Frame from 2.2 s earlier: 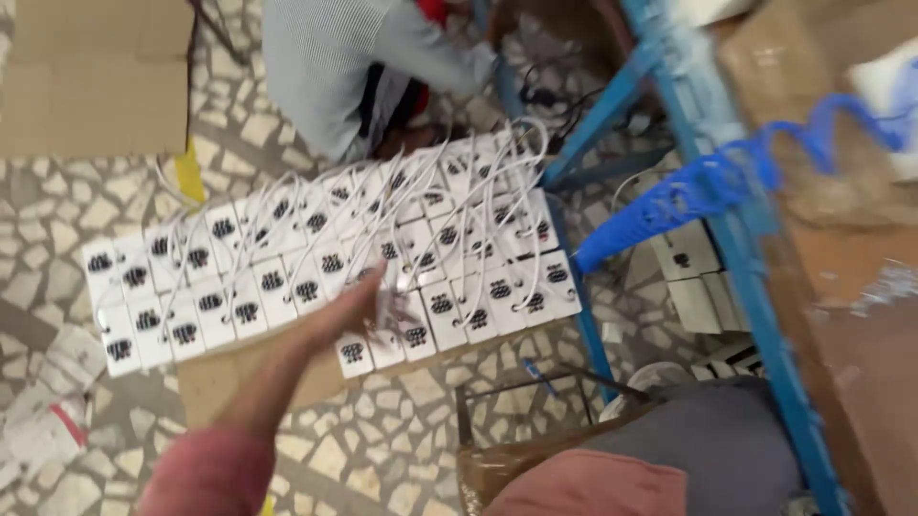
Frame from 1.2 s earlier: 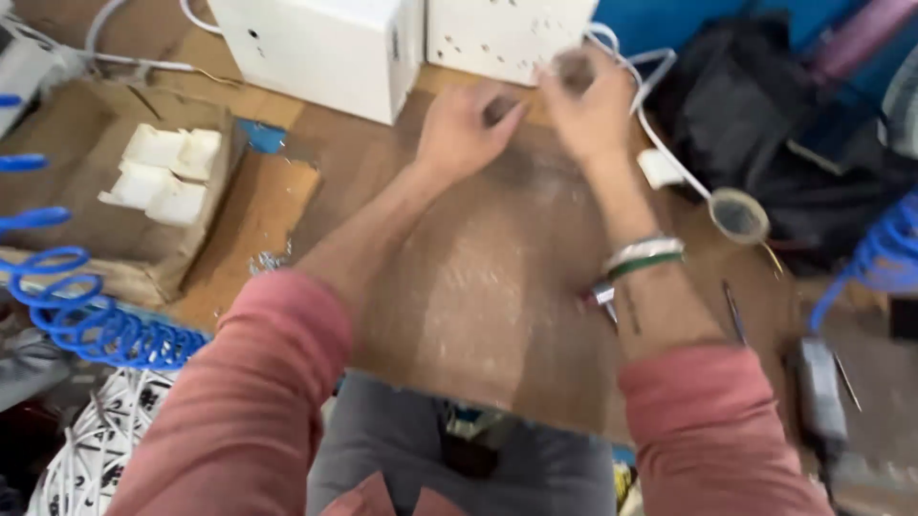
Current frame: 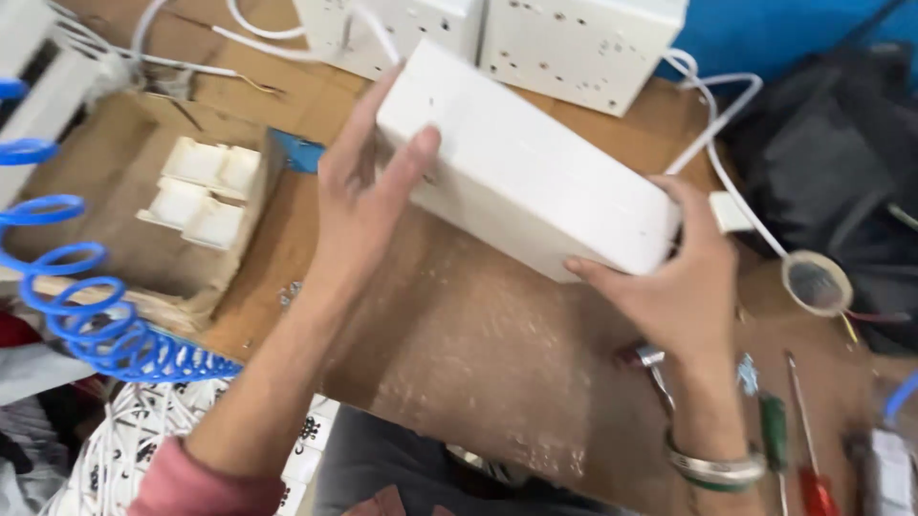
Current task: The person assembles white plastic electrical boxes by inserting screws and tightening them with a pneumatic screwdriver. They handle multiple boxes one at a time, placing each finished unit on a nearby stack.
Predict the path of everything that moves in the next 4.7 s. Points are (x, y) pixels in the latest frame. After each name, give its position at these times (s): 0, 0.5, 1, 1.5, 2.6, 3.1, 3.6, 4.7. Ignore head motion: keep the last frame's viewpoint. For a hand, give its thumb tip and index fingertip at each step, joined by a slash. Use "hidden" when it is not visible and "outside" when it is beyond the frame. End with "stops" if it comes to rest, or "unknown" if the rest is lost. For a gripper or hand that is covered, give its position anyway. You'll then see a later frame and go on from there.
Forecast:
white electrical box with cable: (524, 165) (584, 278) (578, 263) (566, 265) (559, 267) (570, 268) (565, 266) (547, 259)
red-tipped mallet with black grip: (660, 384) (660, 384) (660, 384) (660, 384) (711, 419) (687, 414) stops
left hand: (433, 149)/(403, 77) (536, 268)/(527, 210) (651, 267)/(622, 254) (649, 248)/(615, 238) (640, 240)/(607, 250) (647, 242)/(618, 245) (647, 240)/(616, 246) (637, 251)/(616, 244)
right hand: (575, 269)/(649, 185) (622, 341)/(689, 264) (745, 308)/(695, 257) (693, 361)/(724, 335) (689, 425)/(700, 418) (768, 377)/(767, 365) (781, 389)/(780, 368) (764, 326)/(766, 311)

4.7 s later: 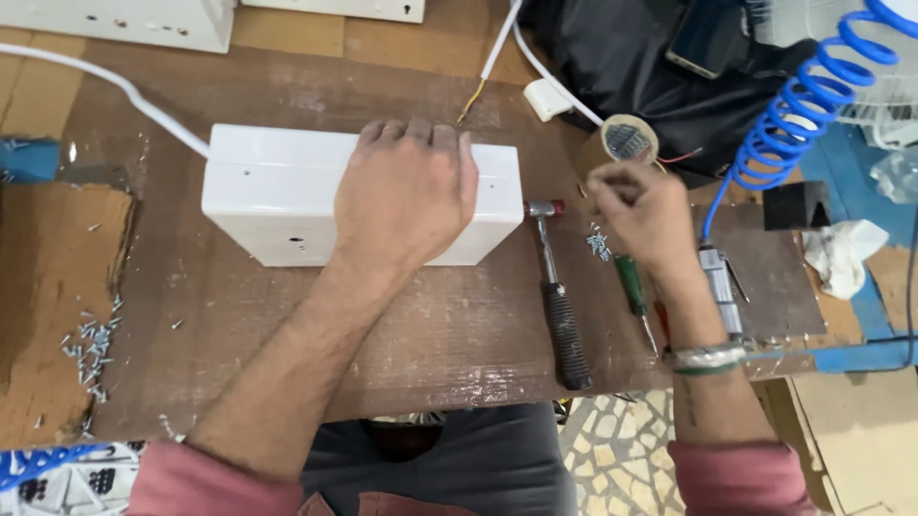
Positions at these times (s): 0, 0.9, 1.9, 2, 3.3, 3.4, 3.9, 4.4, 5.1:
white electrical box with cable: (361, 195) (365, 188) (369, 189) (369, 190) (373, 197) (340, 204) (346, 200) (362, 203) (365, 196)
silver pneumatic screwdriver: (720, 294) (720, 294) (720, 294) (720, 294) (720, 294) (722, 293) (729, 292) (665, 68) (553, 44)
small silver screw: (590, 188) (486, 178) (483, 180) (484, 180) (490, 185) stops
left hand: (463, 154)/(442, 152) (466, 156)/(445, 149) (466, 158)/(444, 148) (466, 157)/(445, 149) (465, 164)/(440, 178) (462, 157)/(422, 187) (459, 146)/(426, 174) (455, 148)/(432, 163) (460, 148)/(437, 159)
right hand: (593, 191)/(592, 177) (495, 184)/(491, 175) (505, 190)/(481, 160) (506, 190)/(486, 158) (593, 226)/(626, 202) (652, 262)/(679, 250) (714, 310)/(748, 302) (583, 85)/(580, 43) (486, 52)/(503, 45)

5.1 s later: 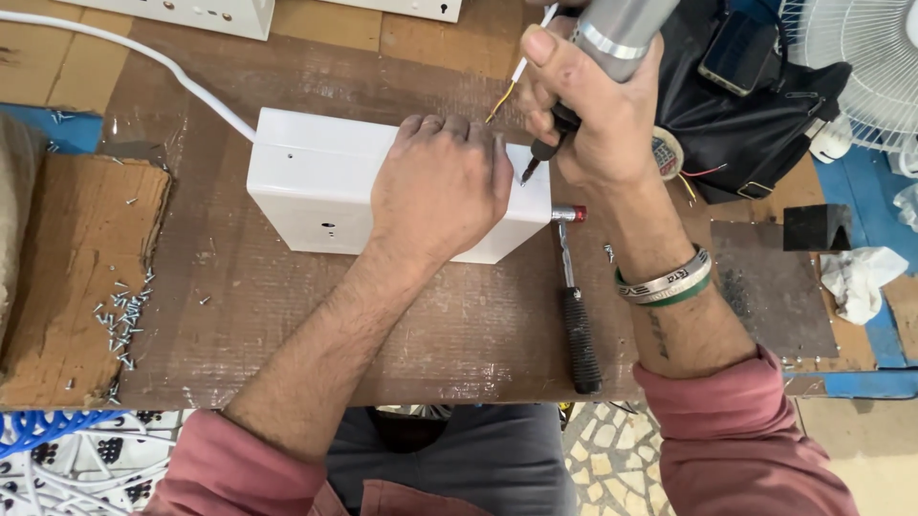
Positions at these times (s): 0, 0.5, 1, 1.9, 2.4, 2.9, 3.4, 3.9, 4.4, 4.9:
silver pneumatic screwdriver: (610, 43) (604, 48) (609, 85) (576, 100) (606, 94) (619, 93) stops
left hand: (496, 143)/(472, 154) (496, 147)/(472, 155) (495, 145)/(474, 148) (513, 177)/(496, 158) (515, 180)/(507, 175) (514, 180)/(510, 174) (513, 179)/(509, 176) (514, 179)/(517, 177) (512, 178)/(515, 177) (508, 176)/(507, 173)
right hand: (538, 48)/(552, 42) (522, 67)/(528, 34) (518, 129)/(515, 50) (484, 159)/(488, 115) (500, 138)/(509, 58) (516, 126)/(530, 59) (510, 127)/(518, 47) (509, 127)/(529, 63) (510, 125)/(526, 59) (509, 123)/(523, 46)

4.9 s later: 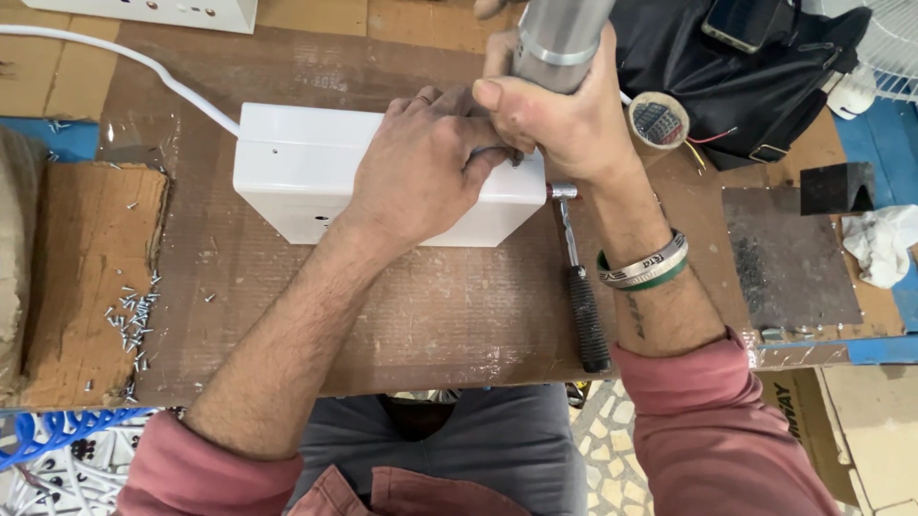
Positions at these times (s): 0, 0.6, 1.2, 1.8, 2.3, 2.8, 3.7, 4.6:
silver pneumatic screwdriver: (559, 44) (570, 50) (686, 30) (875, 256) (831, 231) (745, 298) (413, 72) outside
small silver screw: hidden hidden hidden hidden hidden hidden (353, 238) (266, 125)
left hand: (494, 153)/(495, 150) (492, 153)/(493, 153) (488, 145)/(498, 150) (603, 239)/(621, 230) (605, 240)/(603, 244) (628, 264)/(639, 252) (330, 252)/(345, 241) (264, 140)/(213, 45)
right hand: (479, 94)/(489, 10) (487, 91)/(499, 15) (623, 50)/(617, 47) (805, 256)/(833, 256) (763, 243)/(785, 238) (722, 246)/(709, 243) (395, 43)/outside outside

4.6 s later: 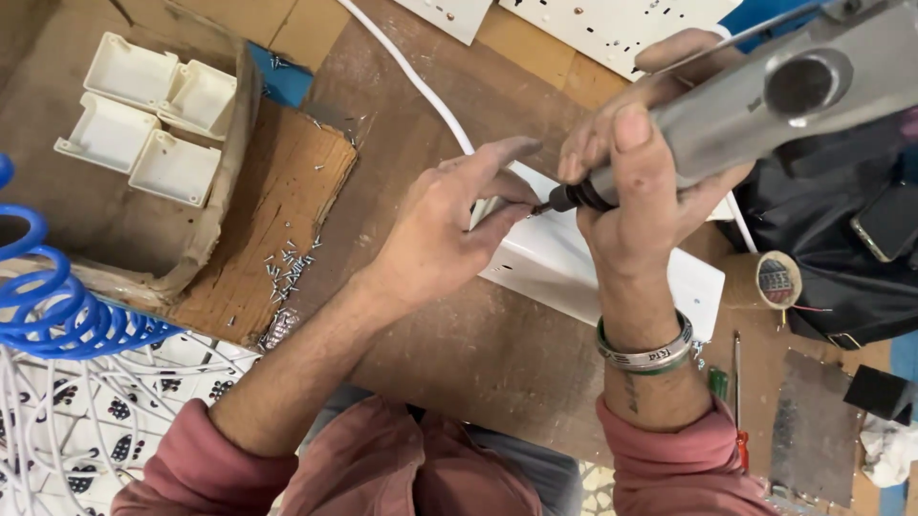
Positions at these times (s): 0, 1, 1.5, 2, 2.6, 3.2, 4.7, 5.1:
white electrical box with cable: (588, 258) (590, 255) (587, 255) (583, 255) (586, 257) (578, 250) (562, 256) (554, 256)
silver pneumatic screwdriver: (724, 126) (710, 121) (717, 86) (722, 92) (704, 112) (730, 111) (761, 434) (761, 434)
left hand: (519, 217)/(536, 143) (512, 147)/(516, 155) (509, 146)/(513, 155) (510, 144)/(513, 153) (510, 146)/(512, 153) (511, 168)/(508, 152) (460, 277)/(432, 217) (625, 356)/(642, 258)
right hand: (631, 110)/(663, 50) (550, 160)/(605, 94) (562, 136)/(614, 50) (567, 136)/(623, 78) (552, 148)/(605, 78) (667, 133)/(709, 120) (607, 353)/(698, 288) (673, 363)/(719, 302)

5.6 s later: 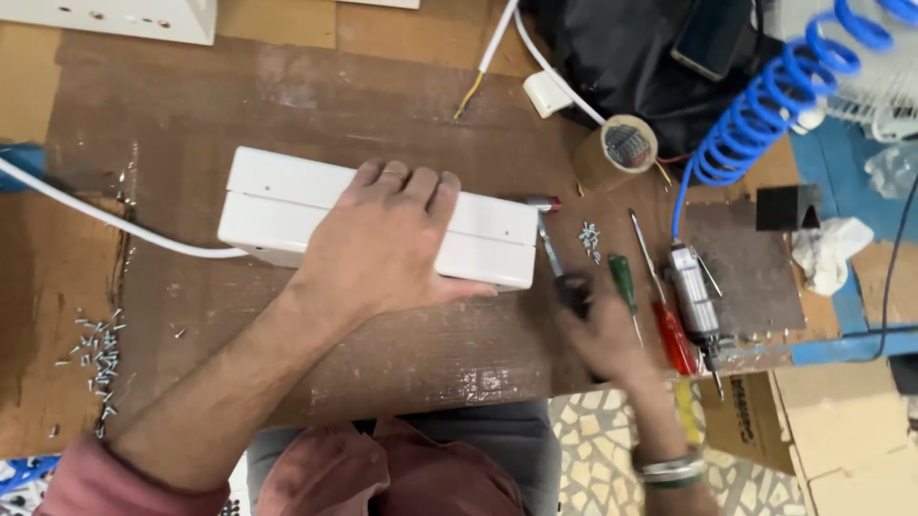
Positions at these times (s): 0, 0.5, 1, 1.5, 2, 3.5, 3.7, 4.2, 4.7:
white electrical box with cable: (379, 219) (377, 219) (412, 232) (408, 235) (407, 235) (375, 223) (375, 225) (398, 229) (399, 223)
red-tipped mallet with black grip: (568, 287) (653, 197) (462, 118) (157, 22) (192, 82) (644, 222) (653, 209) (345, 103) (195, 64)
left hand: (494, 286)/(439, 177) (487, 284)/(436, 188) (490, 282)/(411, 184) (491, 283)/(417, 191) (492, 282)/(414, 192) (503, 293)/(444, 189) (504, 292)/(445, 190) (501, 285)/(453, 185) (503, 281)/(451, 205)
right hand: (571, 315)/(576, 274) (687, 238)/(671, 180) (548, 186)/(496, 88) (389, 24)/outside (385, 21)/(304, 23) (659, 219)/(611, 223) (670, 220)/(624, 212) (454, 115)/(369, 64) (308, 67)/(276, 64)

